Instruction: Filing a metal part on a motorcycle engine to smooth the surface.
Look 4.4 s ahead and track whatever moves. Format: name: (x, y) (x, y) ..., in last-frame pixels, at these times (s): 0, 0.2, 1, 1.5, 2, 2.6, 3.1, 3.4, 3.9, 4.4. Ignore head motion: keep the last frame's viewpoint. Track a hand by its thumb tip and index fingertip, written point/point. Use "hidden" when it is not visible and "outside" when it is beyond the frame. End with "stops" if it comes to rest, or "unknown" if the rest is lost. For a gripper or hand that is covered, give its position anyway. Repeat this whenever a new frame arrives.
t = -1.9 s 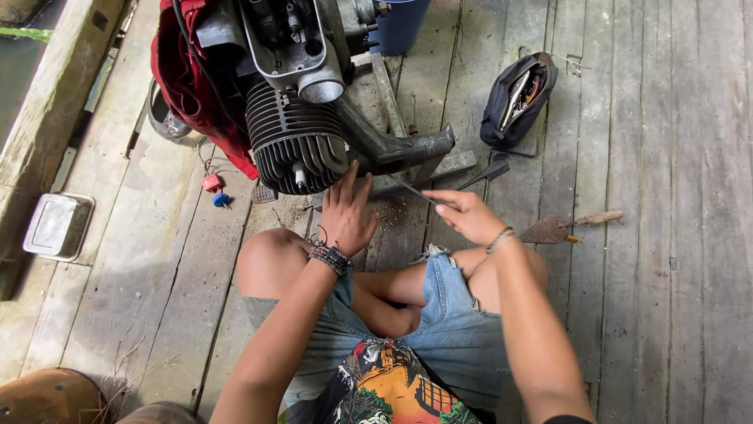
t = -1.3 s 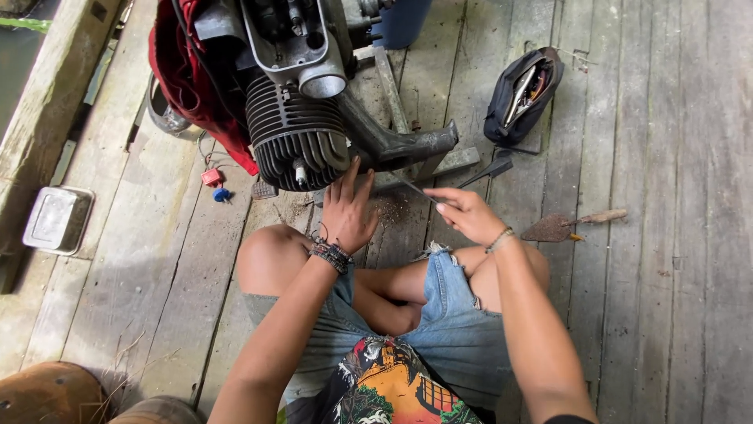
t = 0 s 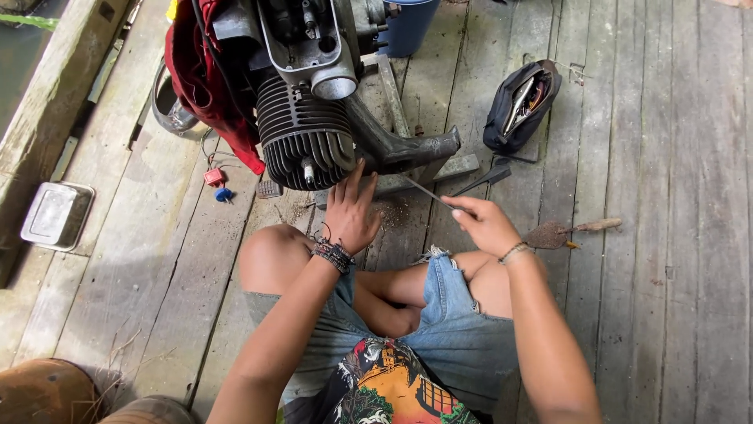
thin metal hand file: (432, 194) (422, 185) (416, 190) (425, 191) (423, 185) (422, 185) (425, 186) (429, 192) stops
right hand: (458, 215)/(445, 200) (432, 201)/(422, 186) (428, 208)/(417, 192) (441, 213)/(429, 194) (438, 203)/(426, 187) (440, 205)/(427, 189) (444, 210)/(433, 192) (456, 223)/(445, 203) (452, 226)/(442, 206) (448, 233)/(440, 213)

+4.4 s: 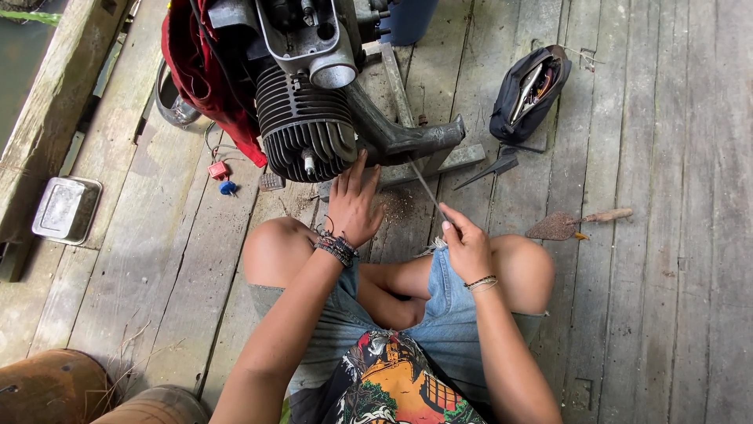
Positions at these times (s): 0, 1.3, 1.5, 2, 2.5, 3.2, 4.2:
thin metal hand file: (427, 188) (426, 196) (423, 200) (417, 174) (440, 179) (425, 177) (416, 188)
right hand: (448, 226)/(441, 206) (441, 237)/(436, 215) (437, 229)/(431, 208) (424, 185)/(413, 168) (469, 201)/(456, 186) (446, 197)/(431, 179) (437, 211)/(426, 196)

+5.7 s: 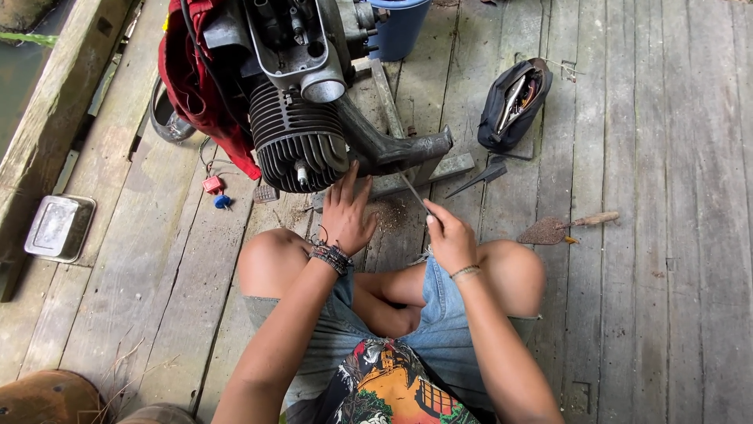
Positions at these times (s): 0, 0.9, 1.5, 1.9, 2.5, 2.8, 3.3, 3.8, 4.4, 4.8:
thin metal hand file: (416, 196) (413, 175) (412, 184) (414, 181) (416, 190) (419, 189) (414, 186) (415, 194) stops
right hand: (435, 219)/(426, 202) (424, 181)/(414, 173) (423, 194)/(412, 182) (431, 193)/(421, 182) (432, 204)/(421, 193) (435, 206)/(426, 195) (445, 215)/(435, 205) (434, 216)/(423, 205) (436, 225)/(427, 213) (428, 220)/(420, 210)

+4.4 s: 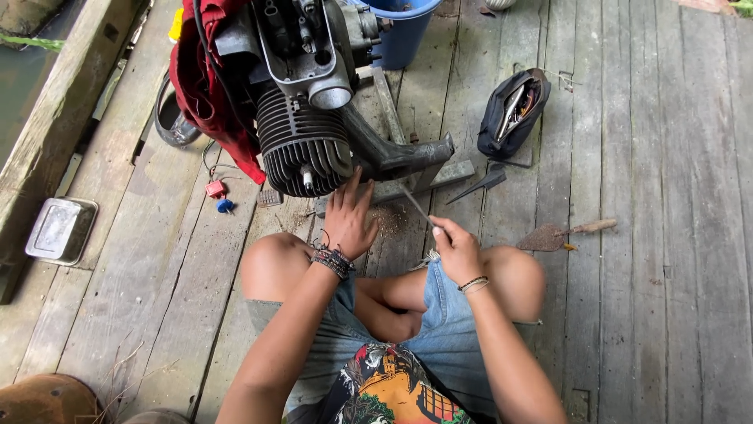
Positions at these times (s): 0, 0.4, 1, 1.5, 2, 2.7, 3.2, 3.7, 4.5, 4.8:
thin metal hand file: (419, 208) (415, 206) (414, 193) (414, 187) (413, 187) (418, 192) (417, 199) (414, 204) (421, 195) (417, 208)
right hand: (438, 232)/(429, 220) (429, 226)/(422, 217) (415, 199)/(409, 192) (421, 192)/(414, 186) (421, 197)/(414, 189) (431, 204)/(424, 195) (430, 214)/(422, 204) (429, 218)/(421, 208) (440, 219)/(434, 212) (434, 228)/(427, 221)

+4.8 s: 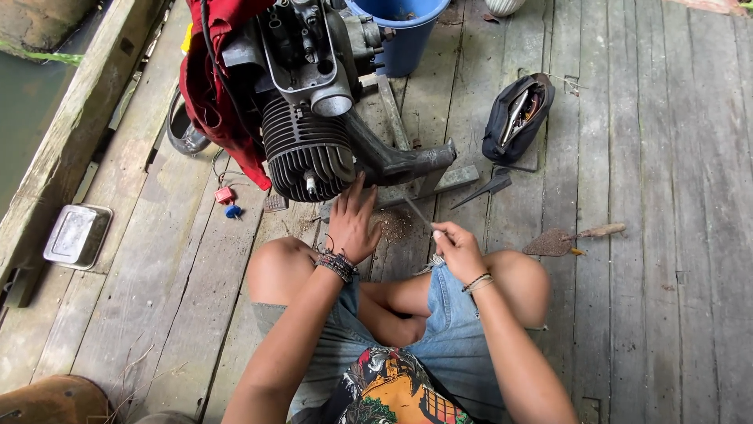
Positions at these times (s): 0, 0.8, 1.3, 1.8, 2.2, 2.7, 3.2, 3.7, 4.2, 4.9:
thin metal hand file: (420, 214) (423, 205) (415, 193) (413, 188) (421, 186) (420, 194) stops
right hand: (437, 234)/(430, 227) (444, 237)/(439, 227) (419, 202)/(414, 195) (420, 192)/(413, 185) (428, 193)/(421, 186) (433, 203)/(425, 195) (436, 208)/(427, 201) (442, 215)/(433, 207) (444, 217)/(437, 209) (430, 211)/(424, 203)

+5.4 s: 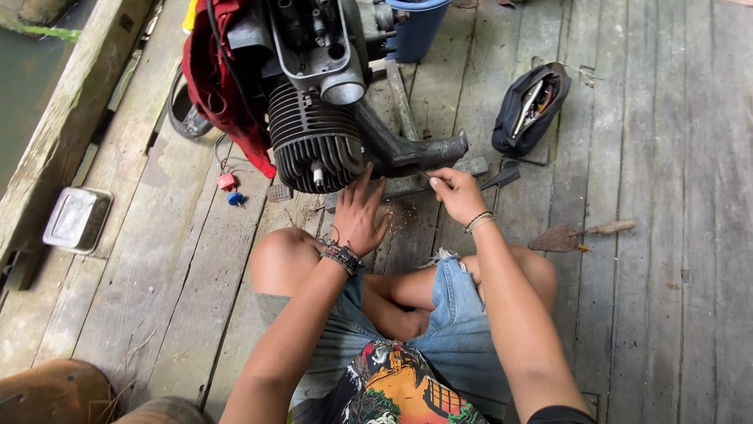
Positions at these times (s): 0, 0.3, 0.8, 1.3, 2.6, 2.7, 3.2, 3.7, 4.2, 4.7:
thin metal hand file: (426, 175) (423, 175) (423, 178) (423, 184) (430, 193) (431, 189) (432, 201) (421, 191) (421, 183) (418, 185)
right hand: (436, 183)/(427, 176) (431, 183)/(423, 178) (433, 187)/(425, 181) (434, 191)/(426, 187) (452, 207)/(442, 201) (453, 206)/(444, 200) (454, 224)/(445, 216) (434, 200)/(426, 193) (426, 190)/(419, 183) (420, 193)/(416, 188)

